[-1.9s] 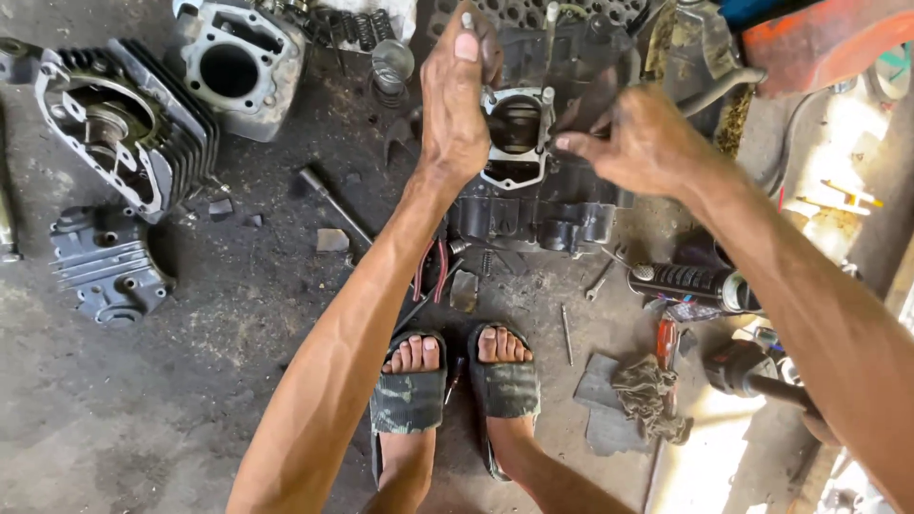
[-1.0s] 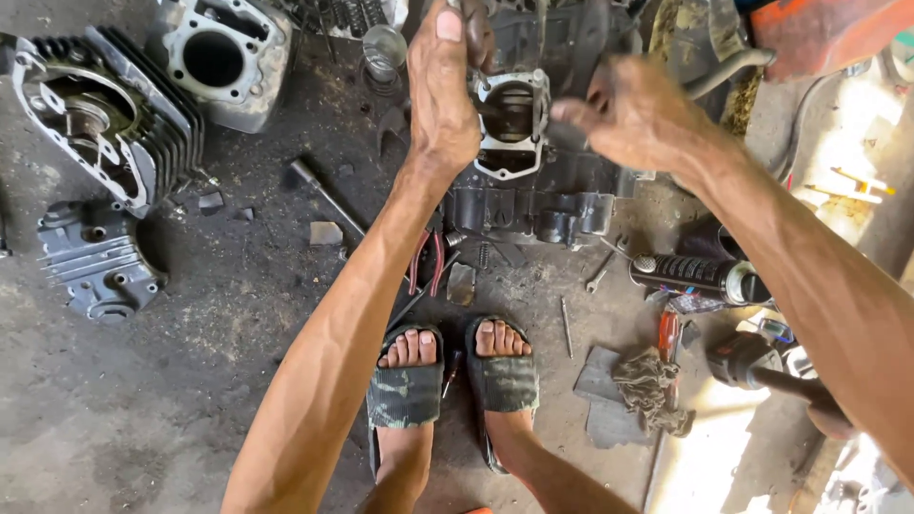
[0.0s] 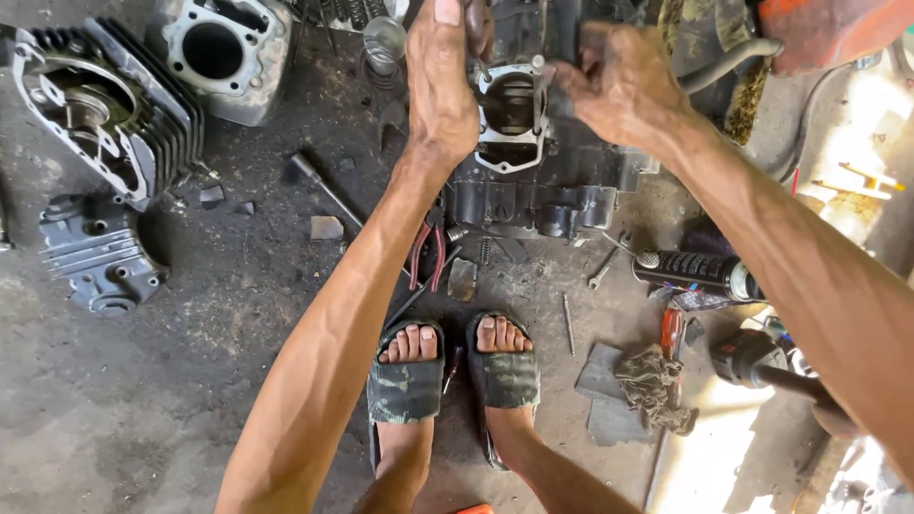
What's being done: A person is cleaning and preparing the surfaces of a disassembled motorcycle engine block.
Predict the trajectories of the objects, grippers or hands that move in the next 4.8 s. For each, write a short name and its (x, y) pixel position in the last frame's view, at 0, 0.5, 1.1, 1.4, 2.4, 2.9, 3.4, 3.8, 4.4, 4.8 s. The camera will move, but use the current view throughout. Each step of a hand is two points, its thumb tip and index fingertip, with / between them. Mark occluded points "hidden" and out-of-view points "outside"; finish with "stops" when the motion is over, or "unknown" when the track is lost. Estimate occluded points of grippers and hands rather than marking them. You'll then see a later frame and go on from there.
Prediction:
grey engine crankcase with long studs: (536, 117) (532, 114) (538, 114) (534, 111) (540, 90) (549, 88) (571, 97) (587, 100) (573, 121) (557, 126)
dark-handled cleaning brush: (566, 60) (578, 56) (585, 36) (568, 59) (613, 98) (620, 83) (628, 102) (647, 125) (696, 184) (726, 158)
left hand: (444, 27)/(480, 48) (441, 9)/(474, 49) (445, 11)/(479, 44) (435, 9)/(474, 44) outside/(471, 21) outside/(468, 18) outside/(465, 18) outside/(478, 22) (472, 174)/(477, 151) (565, 326)/(513, 258)
right hand: (552, 73)/(563, 49) (561, 48)/(580, 42) (564, 59)/(576, 29) (546, 85)/(550, 77) (574, 104)/(596, 107) (584, 89)/(598, 80) (588, 114)/(633, 152) (621, 158)/(620, 155) (666, 192)/(661, 181) (700, 151)/(702, 142)

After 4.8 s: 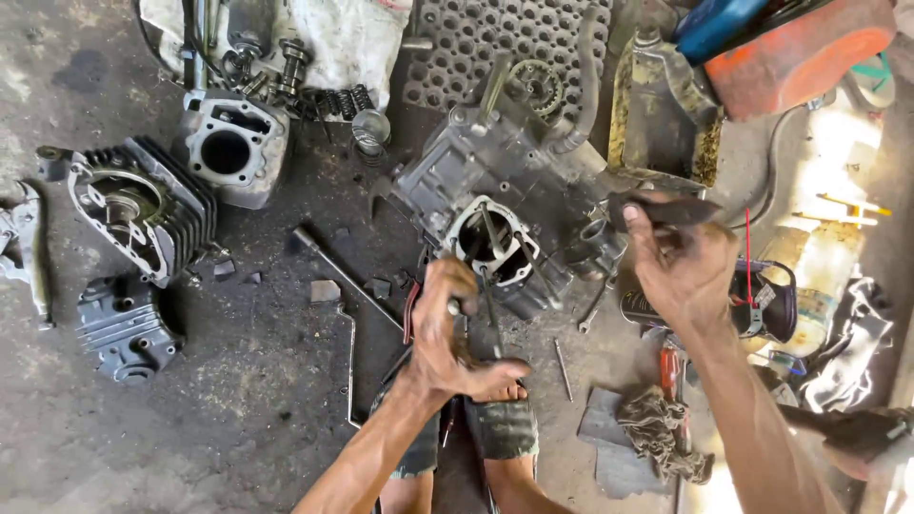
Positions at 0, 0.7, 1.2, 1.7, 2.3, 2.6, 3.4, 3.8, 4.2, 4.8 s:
grey engine crankcase with long studs: (500, 200) (502, 213) (503, 214) (501, 216) (497, 214) (496, 211) (514, 203) (512, 204) (511, 206) (518, 211)
dark-handled cleaning brush: (657, 213) (629, 246) (578, 187) (594, 170) (587, 188) (600, 191) (610, 289) (615, 301) (660, 286) (664, 298)
left hand: (522, 372)/(475, 312) (567, 398)/(537, 365) (564, 387)/(538, 359) (547, 404)/(534, 370) (542, 349)/(568, 303) (534, 337)/(561, 302) (536, 333)/(562, 305) (534, 329)/(560, 304) (533, 330)/(559, 308) (530, 332)/(556, 310)
right hand: (633, 208)/(635, 200) (608, 243)/(618, 230) (575, 213)/(576, 209) (602, 167)/(589, 154) (580, 203)/(571, 187) (584, 210)/(575, 195) (582, 290)/(592, 296) (584, 299)/(588, 304) (639, 282)/(644, 281) (625, 308)/(628, 309)

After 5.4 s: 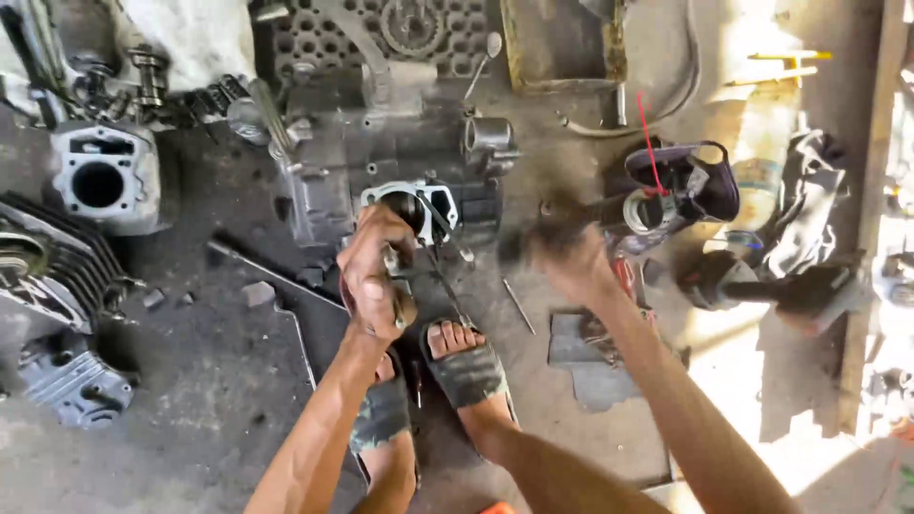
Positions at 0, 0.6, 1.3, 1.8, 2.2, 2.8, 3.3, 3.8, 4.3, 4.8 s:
grey engine crankcase with long studs: (393, 161) (383, 167) (370, 181) (358, 169) stops
dark-handled cleaning brush: (540, 238) (490, 302) (385, 383) (272, 232) (292, 233) (284, 192) (296, 207) (317, 208) (341, 209) (320, 189)
left hand: (367, 291)/(417, 255) (354, 296)/(414, 258) (375, 356)/(382, 332) (251, 216)/(258, 222) (251, 210)/(262, 208) (295, 193)/(302, 187) (312, 215)/(316, 210) (328, 214)/(334, 231) (324, 210)/(325, 202) (317, 202)/(325, 195)
right hand: (516, 239)/(519, 236) (468, 285)/(465, 276) (401, 414)/(384, 385) (325, 250)/(365, 227) (327, 240)/(381, 260) (325, 239)/(359, 236) (319, 245)/(353, 237) stops

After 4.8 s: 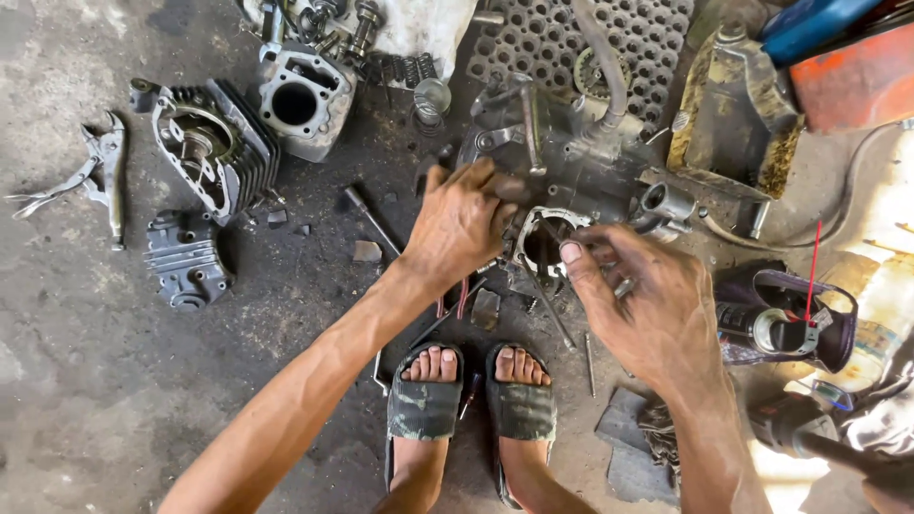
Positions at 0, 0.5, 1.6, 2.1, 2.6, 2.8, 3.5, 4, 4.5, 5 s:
dark-handled cleaning brush: (511, 190) (484, 179) (500, 179) (532, 178) (566, 124) (588, 160) (612, 142) (555, 97) (588, 122) (514, 169)
left hand: (503, 200)/(513, 197) (471, 161)/(476, 164) (470, 176)/(475, 163) (528, 195)/(548, 186) (558, 147)/(565, 107) (569, 160)/(586, 144) (584, 152)/(605, 131) (528, 122)/(546, 94) (567, 144)/(583, 134) (508, 196)/(528, 191)
right hand: (568, 253)/(575, 252) (568, 254)/(578, 252) (568, 256)/(577, 251) (569, 257)/(573, 261) (574, 258)/(578, 258) (569, 259)/(570, 258) (571, 260)/(575, 259) (572, 259)/(579, 261) (574, 267)/(574, 258) (630, 260)/(579, 256)

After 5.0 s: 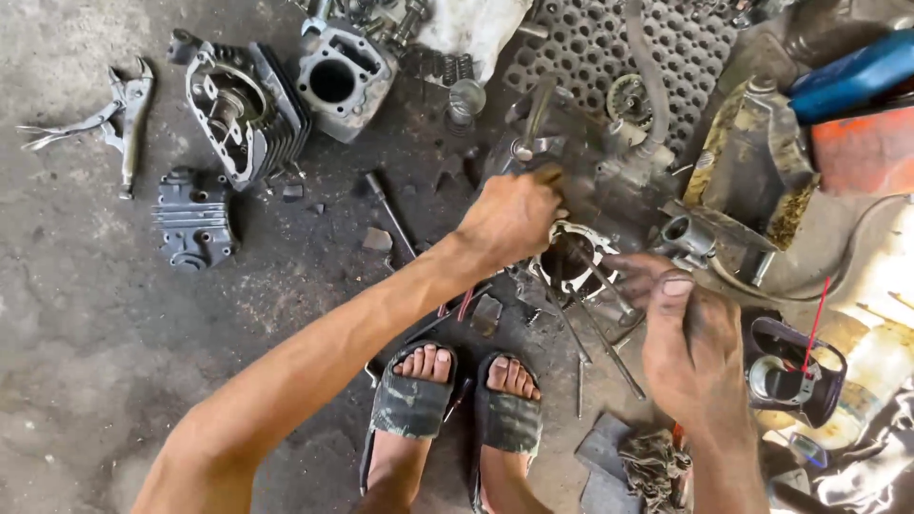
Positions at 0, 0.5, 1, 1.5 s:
dark-handled cleaning brush: (547, 177) (554, 169) (562, 178) (577, 168)
left hand: (538, 203)/(557, 201) (560, 210)/(556, 203) (545, 212)/(545, 206) (547, 210)/(551, 202)
right hand: (676, 278)/(610, 270) (663, 275)/(608, 264) (662, 273)/(609, 277) (655, 272)/(611, 264)

